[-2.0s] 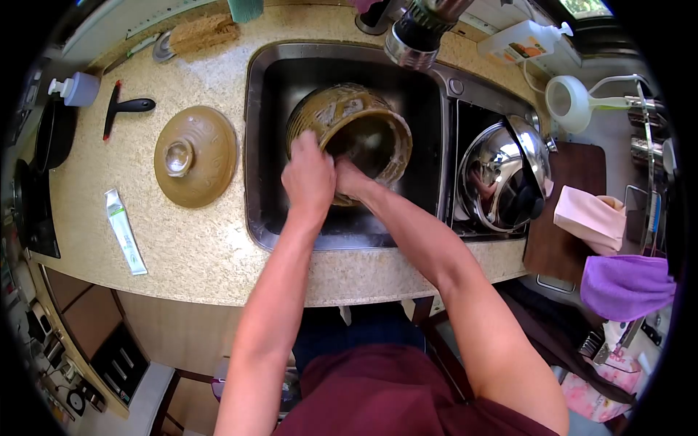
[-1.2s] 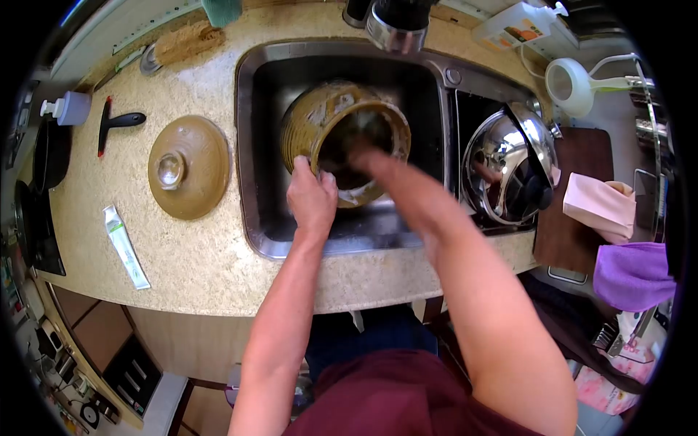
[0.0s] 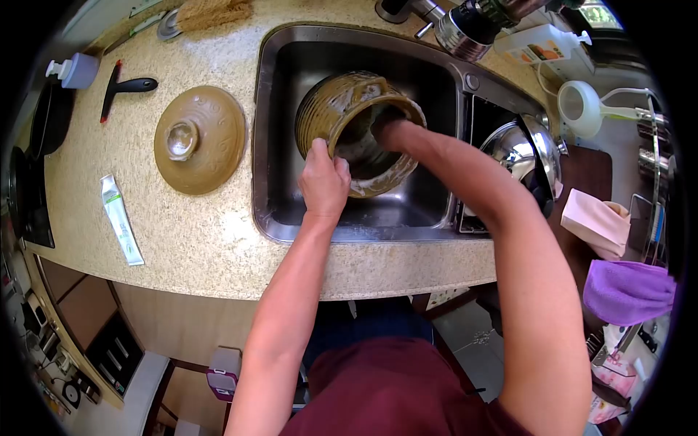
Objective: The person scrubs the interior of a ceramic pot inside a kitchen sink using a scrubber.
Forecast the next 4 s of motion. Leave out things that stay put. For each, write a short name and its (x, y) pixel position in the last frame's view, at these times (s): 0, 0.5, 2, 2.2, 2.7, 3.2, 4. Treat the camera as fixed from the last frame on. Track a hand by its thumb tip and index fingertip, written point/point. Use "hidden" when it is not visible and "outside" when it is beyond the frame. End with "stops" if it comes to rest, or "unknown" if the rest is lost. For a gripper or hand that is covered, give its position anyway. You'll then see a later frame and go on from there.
left hand: (337, 158)/(327, 149) (337, 153)/(323, 143) (336, 158)/(324, 145) (335, 157)/(321, 146) (338, 126)/(328, 111) (340, 158)/(322, 135) (342, 161)/(334, 136)
right hand: (380, 154)/(379, 154) (343, 151)/(343, 148) (354, 154)/(353, 147) (346, 158)/(343, 155) (319, 155)/(319, 157) (350, 154)/(350, 155) (380, 161)/(381, 159)

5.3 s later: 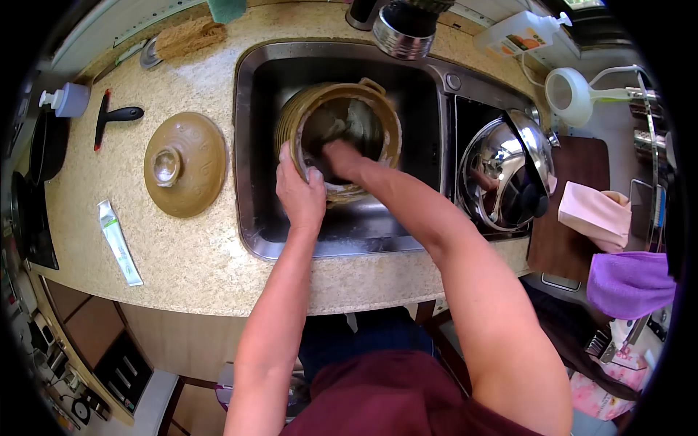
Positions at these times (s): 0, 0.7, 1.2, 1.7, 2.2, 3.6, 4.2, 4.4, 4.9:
dark scrubber pad: (330, 140) (332, 122) (355, 136) (339, 125) (349, 127) (365, 133) (354, 136) (351, 130) (343, 118)
right hand: (334, 148)/(332, 146) (332, 144)/(333, 141) (348, 160)/(348, 158) (343, 158)/(340, 155) (351, 157)/(349, 154) (348, 155)/(348, 153) (347, 157)/(346, 154) (345, 154)/(346, 153) (337, 134)/(339, 128)

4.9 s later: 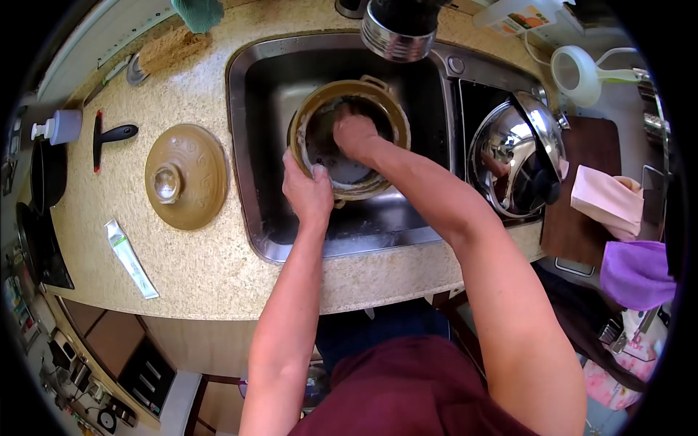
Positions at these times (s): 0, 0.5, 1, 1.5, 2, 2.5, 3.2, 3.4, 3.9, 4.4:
brown ceramic pot: (349, 140) (349, 139) (355, 142) (356, 143) (354, 144) (356, 144) (359, 146) stops
dark scrubber pad: (344, 110) (328, 113) (357, 119) (363, 120) (367, 123) (371, 127) (372, 127) (375, 128) (339, 127) (363, 134)
left hand: (316, 169)/(293, 146) (317, 167)/(295, 146) (320, 170)/(295, 148) (322, 174)/(299, 154) (320, 169)/(299, 148) (321, 164)/(301, 143) (324, 169)/(302, 148) stops
right hand: (340, 128)/(341, 121) (333, 137)/(332, 133) (353, 146)/(355, 143) (352, 148)/(353, 145) (345, 138)/(346, 135) (359, 134)/(360, 129) (369, 150)/(369, 147) (365, 147)/(368, 143) (344, 151)/(347, 150) (347, 151)/(351, 150)

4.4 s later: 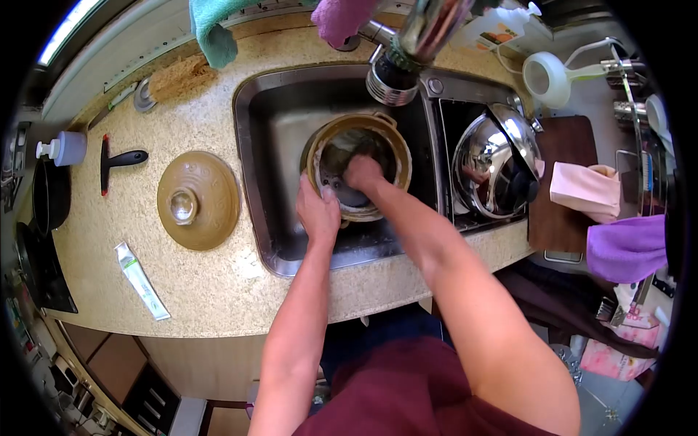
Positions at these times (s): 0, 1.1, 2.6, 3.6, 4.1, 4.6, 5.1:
dark scrubber pad: (356, 156) hidden hidden (351, 148) (356, 162) (339, 156) (355, 160)
left hand: (326, 190)/(306, 171) (329, 193)/(301, 188) (330, 193)/(300, 183) (365, 211)/(360, 212) stops
right hand: (342, 172)/(345, 171) (345, 188)/(347, 184) (331, 192)/(325, 190) (350, 177)/(350, 176) (351, 176)/(351, 173) (340, 173)/(339, 172) (351, 175)/(353, 175)

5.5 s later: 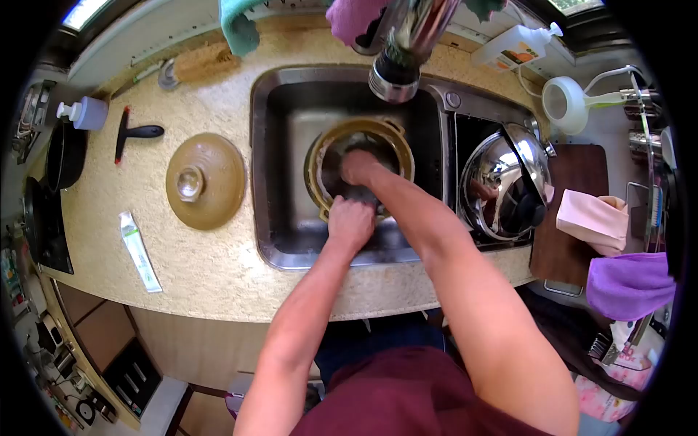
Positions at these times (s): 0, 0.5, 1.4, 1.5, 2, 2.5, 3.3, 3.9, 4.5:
dark scrubber pad: (349, 155) (363, 150) (343, 152) (343, 150) hidden hidden (356, 160) (349, 151) (341, 152)
right hand: (354, 178)/(355, 176) (356, 163)/(357, 165) (341, 172)/(340, 168) (342, 162)/(342, 160) (331, 182)/(332, 180) (342, 155)/(343, 155) (360, 173)/(360, 173) (349, 169)/(351, 169) (342, 164)/(344, 164)

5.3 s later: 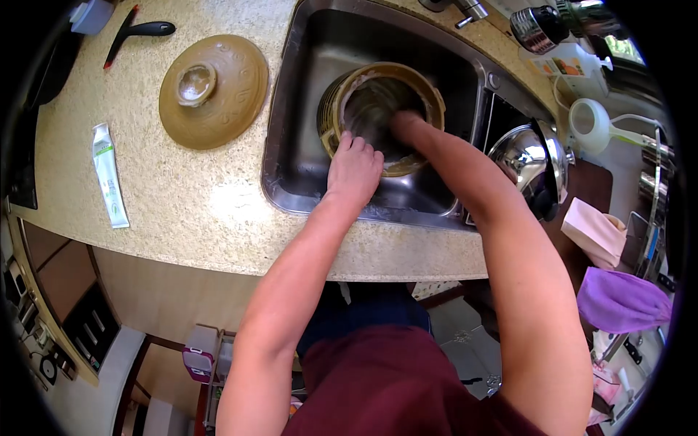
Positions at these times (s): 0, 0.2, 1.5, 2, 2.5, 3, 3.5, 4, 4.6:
dark scrubber pad: hidden hidden hidden hidden (363, 91) hidden hidden hidden (384, 88)
left hand: (373, 161)/(370, 159) (372, 165)/(370, 163) (343, 126)/(325, 89) (339, 130)/(321, 98) stops
right hand: (387, 115)/(386, 112) (384, 105)/(383, 100) (336, 94)/(329, 94) (329, 97)/(324, 97) (343, 111)/(339, 111) (342, 96)/(340, 98) (345, 96)/(341, 99) (362, 98)/(358, 105) (370, 110)/(369, 111)

